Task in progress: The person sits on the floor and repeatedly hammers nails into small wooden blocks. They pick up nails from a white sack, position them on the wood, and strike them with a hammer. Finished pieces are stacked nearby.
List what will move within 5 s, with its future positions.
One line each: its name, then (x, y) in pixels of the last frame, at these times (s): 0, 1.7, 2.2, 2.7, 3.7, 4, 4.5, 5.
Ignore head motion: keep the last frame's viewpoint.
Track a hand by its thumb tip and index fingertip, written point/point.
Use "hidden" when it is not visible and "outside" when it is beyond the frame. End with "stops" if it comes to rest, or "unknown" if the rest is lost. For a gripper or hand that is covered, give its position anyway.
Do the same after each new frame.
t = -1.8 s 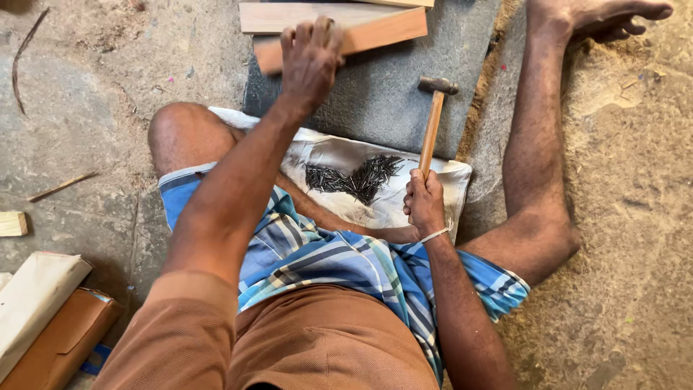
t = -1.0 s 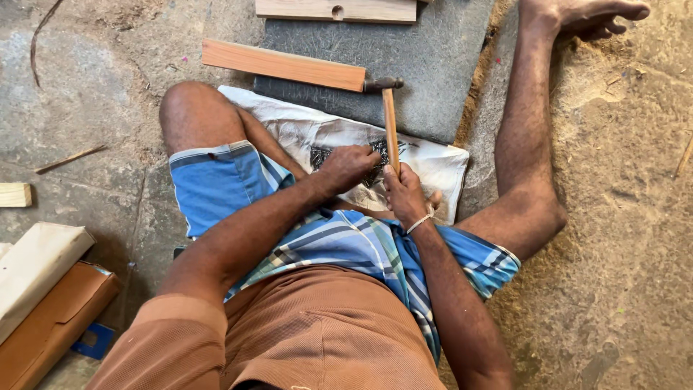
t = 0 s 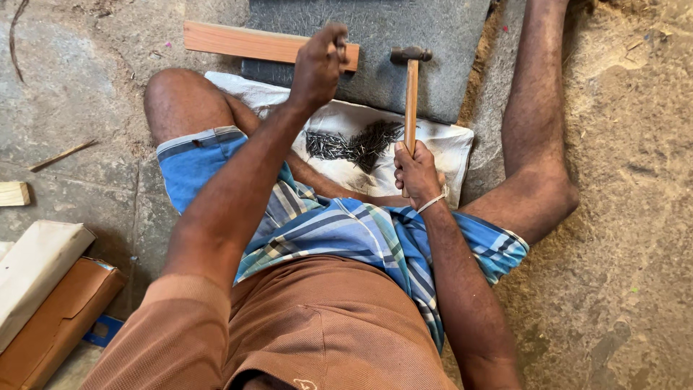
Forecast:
wooden-handled hammer: (412, 100) (421, 99) (411, 103) (407, 107) (407, 100) (407, 95) (396, 88) (427, 70)
reddish wooden block: (271, 46) (267, 37) (300, 52) (264, 53) stops
left hand: (340, 46)/(348, 40) (347, 29)/(347, 8) (267, 38)/(251, 28) (355, 148)/(361, 143) (346, 52)/(354, 36) (361, 58)/(361, 37) stops
right hand: (396, 143)/(399, 153) (405, 149)/(405, 157) (399, 148)/(402, 156) (396, 150)/(398, 159) (393, 145)/(396, 152) (401, 139)/(403, 148) (399, 141)/(413, 129) (416, 135)/(428, 121)

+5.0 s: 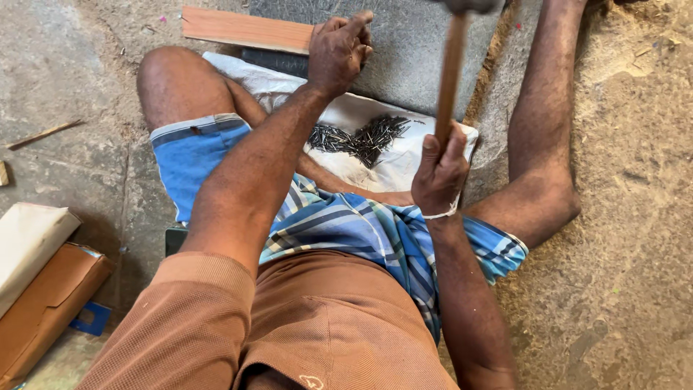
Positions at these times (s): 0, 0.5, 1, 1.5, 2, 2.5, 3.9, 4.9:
wooden-handled hammer: (449, 67) (423, 81) (411, 79) (445, 92) (445, 93) (410, 108) (423, 82) (436, 104)
pale notched wooden block: hidden hidden hidden outside (322, 21) (291, 34) (276, 29) (281, 28)
left hand: (372, 47)/(373, 16) (373, 49)/(373, 17) (367, 57)/(368, 18) outside (320, 22)/(321, 13) (377, 156)/(378, 148) (370, 50)/(373, 31) (359, 48)/(368, 26)
right hand: (432, 136)/(445, 120) (422, 138)/(433, 131) (412, 137)/(424, 132) (425, 138)/(422, 149) (418, 139)/(420, 147) (396, 157)/(397, 163) (415, 142)/(426, 137) (420, 148)/(420, 158)

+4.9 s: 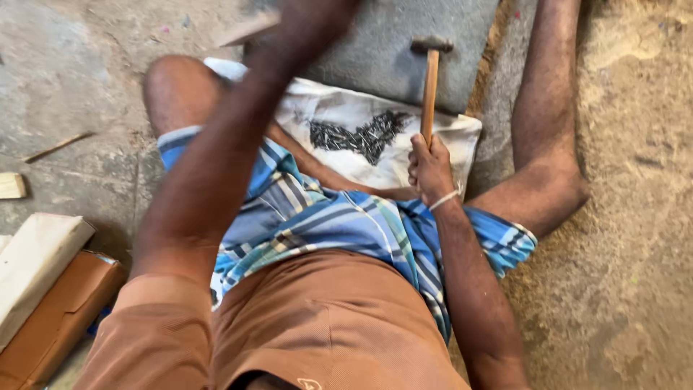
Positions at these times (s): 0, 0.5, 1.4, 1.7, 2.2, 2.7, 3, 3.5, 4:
wooden-handled hammer: (430, 90) (408, 84) (400, 86) (410, 82) (413, 64) (428, 58) (385, 66) (441, 74) (440, 67)
pale notched wooden block: (271, 22) (292, 28) (266, 26) (266, 26) (260, 18) (260, 20) (264, 21) hidden hidden
left hand: (349, 39)/(356, 16) (266, 21)/(246, 8) (359, 129)/(354, 113) (337, 61)/(343, 52) (361, 31)/(359, 13) (351, 31)/(354, 5) (337, 23)/outside unknown
right hand: (416, 135)/(417, 145) (395, 134)/(398, 141) (393, 137)/(394, 140) (397, 131)/(400, 136) (407, 120)/(413, 128) (420, 126)/(432, 117) (403, 125)/(418, 118) (428, 122)/(418, 131) (425, 114)/(419, 124)

